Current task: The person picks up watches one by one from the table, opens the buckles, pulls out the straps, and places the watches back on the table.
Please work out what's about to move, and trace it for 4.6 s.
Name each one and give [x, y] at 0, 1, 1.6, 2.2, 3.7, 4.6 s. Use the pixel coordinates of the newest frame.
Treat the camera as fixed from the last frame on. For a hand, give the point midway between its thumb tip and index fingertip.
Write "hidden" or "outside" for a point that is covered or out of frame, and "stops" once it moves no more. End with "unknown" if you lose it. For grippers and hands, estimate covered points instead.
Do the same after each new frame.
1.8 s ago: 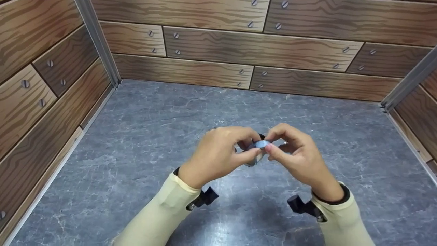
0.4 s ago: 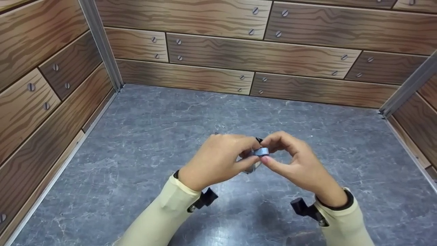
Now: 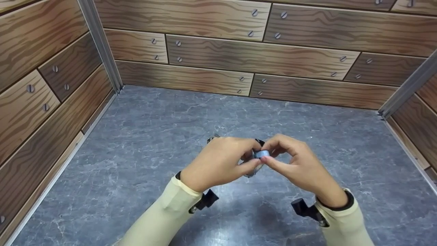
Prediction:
light blue strap watch: [257, 161] [254, 161] [257, 166] [256, 160] [253, 169] [251, 167]

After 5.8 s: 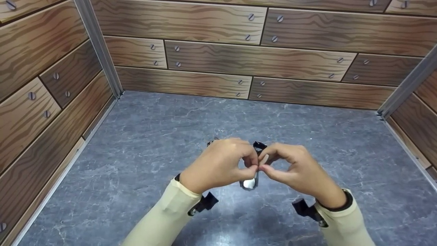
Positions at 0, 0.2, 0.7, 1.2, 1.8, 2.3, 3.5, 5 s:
light blue strap watch: [251, 177] [249, 176] [249, 177] [252, 167] [249, 169] [247, 169] [249, 166] [253, 167]
left hand: [260, 168] [260, 167] [259, 169] [256, 162] [261, 157] [263, 162] [263, 160] [267, 157]
right hand: [264, 167] [265, 166] [263, 167] [268, 162] [267, 161] [268, 160] [266, 152] [265, 160]

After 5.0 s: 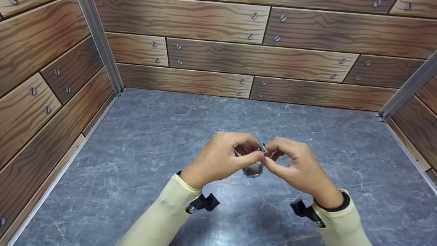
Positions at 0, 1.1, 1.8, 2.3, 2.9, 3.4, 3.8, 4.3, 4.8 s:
light blue strap watch: [253, 166] [255, 167] [257, 166] [257, 169] [252, 166] [251, 159] [251, 163] [246, 164] [238, 162]
left hand: [268, 156] [266, 153] [265, 149] [269, 154] [261, 144] [255, 146] [254, 147] [246, 144] [238, 146]
right hand: [266, 160] [266, 157] [268, 159] [268, 156] [270, 156] [271, 149] [266, 151] [262, 148] [251, 143]

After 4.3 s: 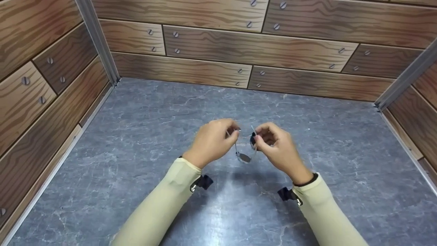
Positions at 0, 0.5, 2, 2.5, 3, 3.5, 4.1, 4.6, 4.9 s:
light blue strap watch: [244, 154] [236, 150] [237, 131] stops
large black round watch: [253, 140] [253, 140] [253, 140] [253, 140] [253, 140] [253, 140] [258, 137] [262, 123] [270, 109]
left hand: [245, 134] [236, 136] [215, 117] [217, 122] [218, 128] [222, 136] [224, 140] [226, 132] [231, 126]
right hand: [260, 138] [250, 133] [288, 132] [283, 139] [282, 140] [275, 144] [273, 147] [277, 138] [286, 135]

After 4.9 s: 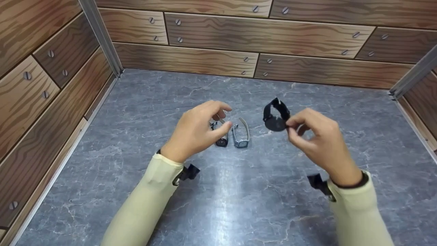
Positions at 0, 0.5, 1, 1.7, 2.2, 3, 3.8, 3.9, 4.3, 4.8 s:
large black round watch: [276, 115] [271, 127] [265, 138] [255, 156] [250, 149] [249, 156] [250, 149] [250, 149] [251, 150] [254, 150]
left hand: [236, 120] [239, 123] [248, 136] [251, 152] [252, 147] [254, 153] [257, 149] stops
right hand: [294, 130] [291, 139] [285, 146] [272, 156] [263, 146] [259, 153] [259, 151] [260, 151] stops

